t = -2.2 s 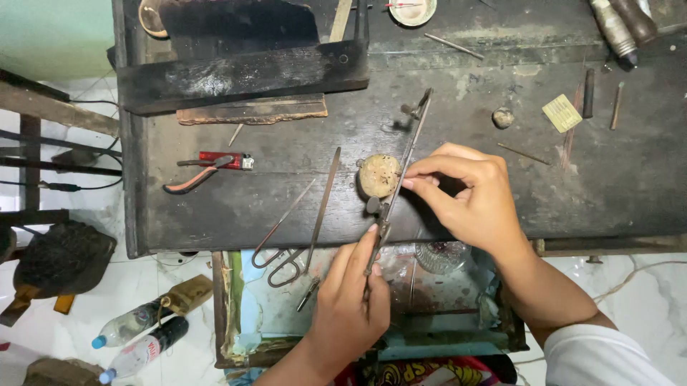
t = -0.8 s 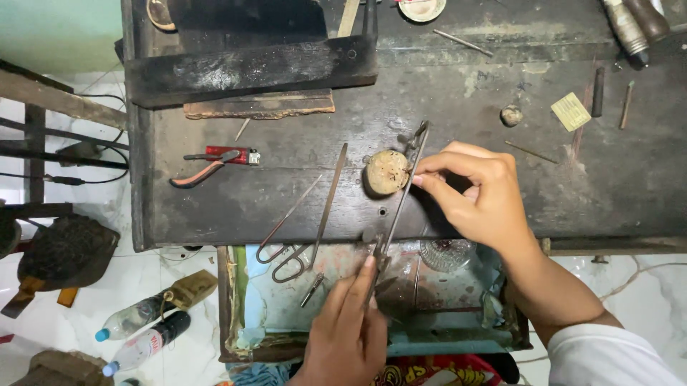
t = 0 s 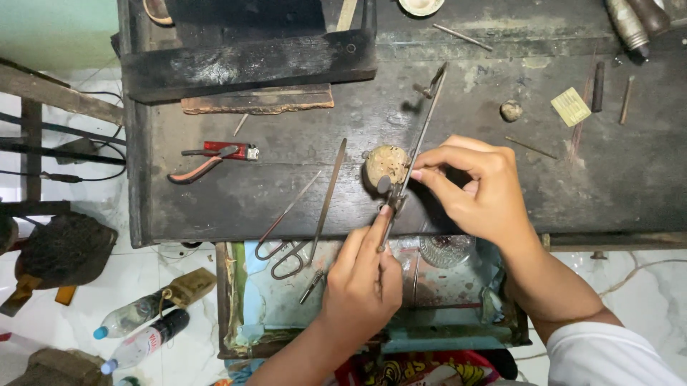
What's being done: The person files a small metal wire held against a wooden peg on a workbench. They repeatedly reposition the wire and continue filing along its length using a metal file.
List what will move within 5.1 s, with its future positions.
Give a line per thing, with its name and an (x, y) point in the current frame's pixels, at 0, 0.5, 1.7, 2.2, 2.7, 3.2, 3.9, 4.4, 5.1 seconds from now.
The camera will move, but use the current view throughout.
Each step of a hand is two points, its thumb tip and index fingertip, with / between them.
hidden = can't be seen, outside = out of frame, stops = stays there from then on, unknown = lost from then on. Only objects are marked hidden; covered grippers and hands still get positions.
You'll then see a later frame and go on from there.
jeweler's saw with green handle: (405, 180) (407, 180) (389, 221) (396, 208) (400, 195) (400, 192) (396, 207) (383, 229) (358, 214)
small bent metal wire: (410, 168) (413, 169) (410, 170) (412, 169) (411, 168) (409, 169) (411, 169) (410, 168) (426, 153)
left hand: (382, 250)/(386, 209) (386, 250)/(389, 208) (376, 292)/(374, 247) (384, 284)/(383, 234) (382, 264)/(384, 222) (381, 259)/(385, 221) (375, 276)/(380, 232) (368, 296)/(368, 254) (360, 279)/(361, 263)
right hand: (412, 168)/(414, 171) (414, 167)/(418, 172) (416, 166)/(417, 174) (415, 166)/(417, 172) (414, 167)/(415, 173) (415, 167)/(415, 173) (415, 167)/(416, 173) (417, 167)/(415, 172) (434, 156)/(429, 148)

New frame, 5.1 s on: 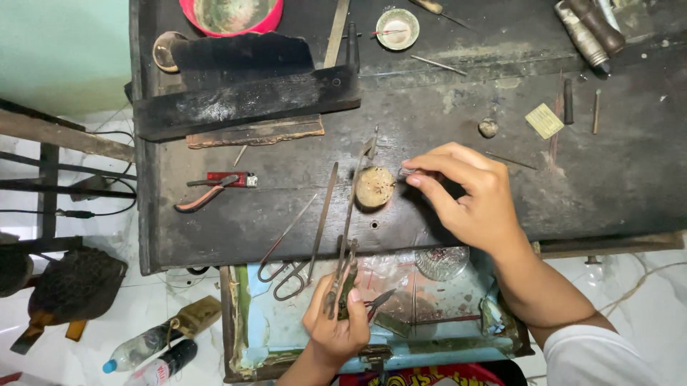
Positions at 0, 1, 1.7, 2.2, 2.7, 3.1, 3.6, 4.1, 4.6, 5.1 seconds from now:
jeweler's saw with green handle: (348, 231) (338, 226) (344, 229) (343, 227) (343, 227) (344, 227) (345, 227) (377, 238) (377, 234) (381, 227)
small bent metal wire: hidden (445, 132) (436, 127) (444, 119) (438, 127) (441, 135) (433, 132) (380, 170) stops
left hand: (353, 292)/(353, 276) (352, 287)/(343, 265) (351, 289)/(347, 267) (348, 291)/(349, 273) (348, 290)/(349, 273) (347, 290)/(349, 273) (346, 290)/(349, 273) (364, 310)/(359, 270) (366, 314)/(364, 264) (374, 315)/(367, 256)
right hand: (411, 173)/(406, 167) (448, 133)/(446, 133) (440, 130)/(436, 128) (453, 122)/(446, 118) (446, 128)/(437, 129) (452, 137)/(446, 137) (439, 133)/(434, 133) (399, 172)/(387, 175) stops

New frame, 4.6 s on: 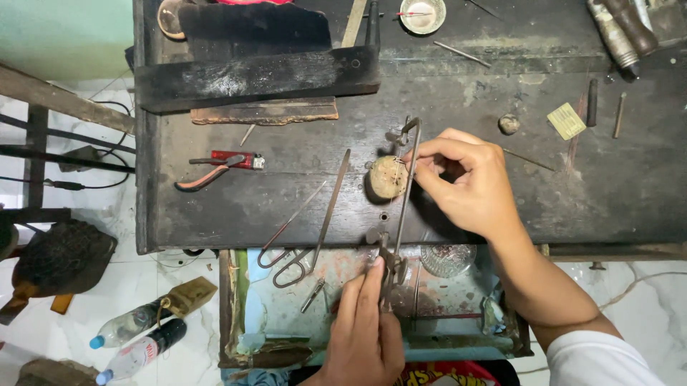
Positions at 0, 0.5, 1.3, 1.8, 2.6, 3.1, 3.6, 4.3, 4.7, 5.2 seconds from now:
jeweler's saw with green handle: (394, 228) (398, 222) (394, 217) (398, 201) (403, 196) (403, 196) (402, 198) (387, 235) (389, 227) (395, 217)
small bent metal wire: (403, 160) (400, 160) (409, 166) (412, 177) stops
left hand: (378, 310)/(379, 259) (385, 311)/(382, 251) (380, 305)/(375, 260) (382, 271)/(381, 234) (384, 267)/(387, 229) (385, 266)/(389, 231) (385, 268)/(389, 232) (375, 304)/(375, 265) (379, 298)/(381, 260) (380, 295)/(379, 252)
right hand: (419, 163)/(409, 163) (421, 165)/(407, 162) (420, 167)/(413, 167) (415, 180)/(416, 176) stops

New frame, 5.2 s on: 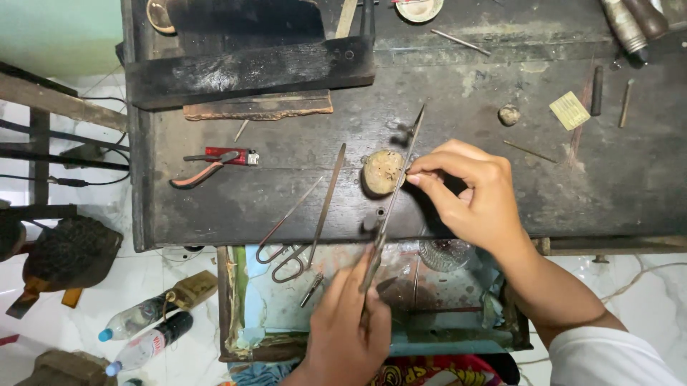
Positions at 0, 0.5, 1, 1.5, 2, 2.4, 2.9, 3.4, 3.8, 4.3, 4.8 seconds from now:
jeweler's saw with green handle: (388, 213) (390, 216) (392, 217) (396, 214) (389, 206) (381, 207) (382, 206) (377, 241) (300, 202) (228, 202) (280, 156)
small bent metal wire: (406, 173) (407, 174) (407, 174) (408, 173) (409, 175) (407, 175) (408, 174) (415, 164) (424, 162) (437, 150) (452, 127)
left hand: (373, 293)/(372, 249) (376, 293)/(372, 248) (374, 296)/(371, 247) (373, 295)/(375, 245) (372, 273)/(378, 230) (371, 273)/(374, 229) (369, 269)/(378, 226) (360, 294)/(365, 258) (309, 268)/(299, 236) (231, 241)/(216, 224) (352, 307)/(349, 304)
right hand: (411, 172)/(412, 176) (412, 173)/(412, 177) (412, 172)/(412, 176) (412, 171)/(412, 175) (411, 174)/(411, 176) (411, 174)/(411, 174) (410, 174)/(410, 175) (419, 164)/(421, 166) (435, 163)/(431, 162) (442, 148)/(441, 139) (459, 125)/(457, 121)

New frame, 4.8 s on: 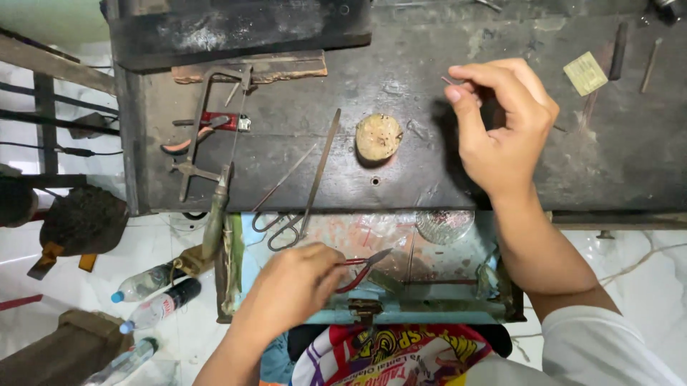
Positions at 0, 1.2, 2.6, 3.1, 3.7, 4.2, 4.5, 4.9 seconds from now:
small bent metal wire: (448, 81) (380, 98) stops
steel tweezers: hidden hidden (294, 173) (332, 149) (323, 146) (337, 142) (330, 143) (314, 141)
right hand: (456, 80)/(454, 75) (433, 122)/(427, 102) (447, 98)/(442, 79) (491, 68)/(490, 53) (444, 84)/(437, 72) (441, 90)/(434, 78) stops

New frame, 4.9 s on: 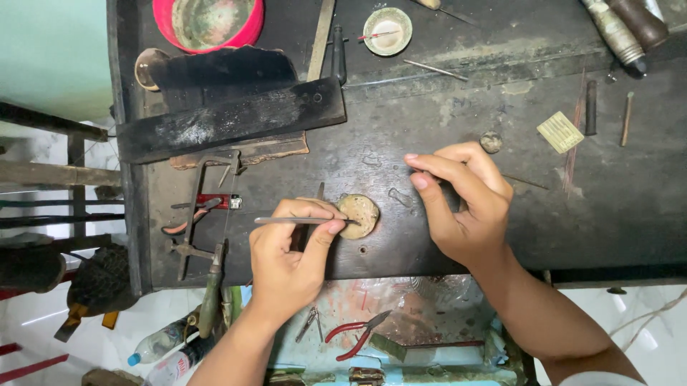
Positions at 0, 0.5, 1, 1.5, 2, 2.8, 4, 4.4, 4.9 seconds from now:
jeweler's saw with green handle: (208, 239) (208, 239) (208, 239) (208, 239) (208, 239) (164, 279) (174, 271) (123, 293) (288, 359)
small bent metal wire: hidden hidden hidden hidden (432, 148) (445, 160) (441, 157) (395, 193) (360, 204)
steel tweezers: (303, 221) (267, 268) (246, 326) (384, 335) (369, 333) (360, 322) (360, 322) (360, 322) hidden
left hand: (334, 220)/(331, 220) (305, 264)/(295, 270) (274, 318)/(261, 318) (375, 341)/(374, 334) (354, 352)/(355, 341) (198, 306)/(186, 296) (210, 299)/(201, 282) (202, 315)/(185, 300) (329, 355)/(321, 334)
right hand: (420, 169)/(412, 159) (375, 257)/(361, 252) (349, 301)/(343, 294) (432, 158)/(425, 158) (439, 153)/(431, 143) (456, 159)/(453, 162) (451, 159)/(453, 162) (403, 194)/(401, 194) (370, 210)/(369, 204)

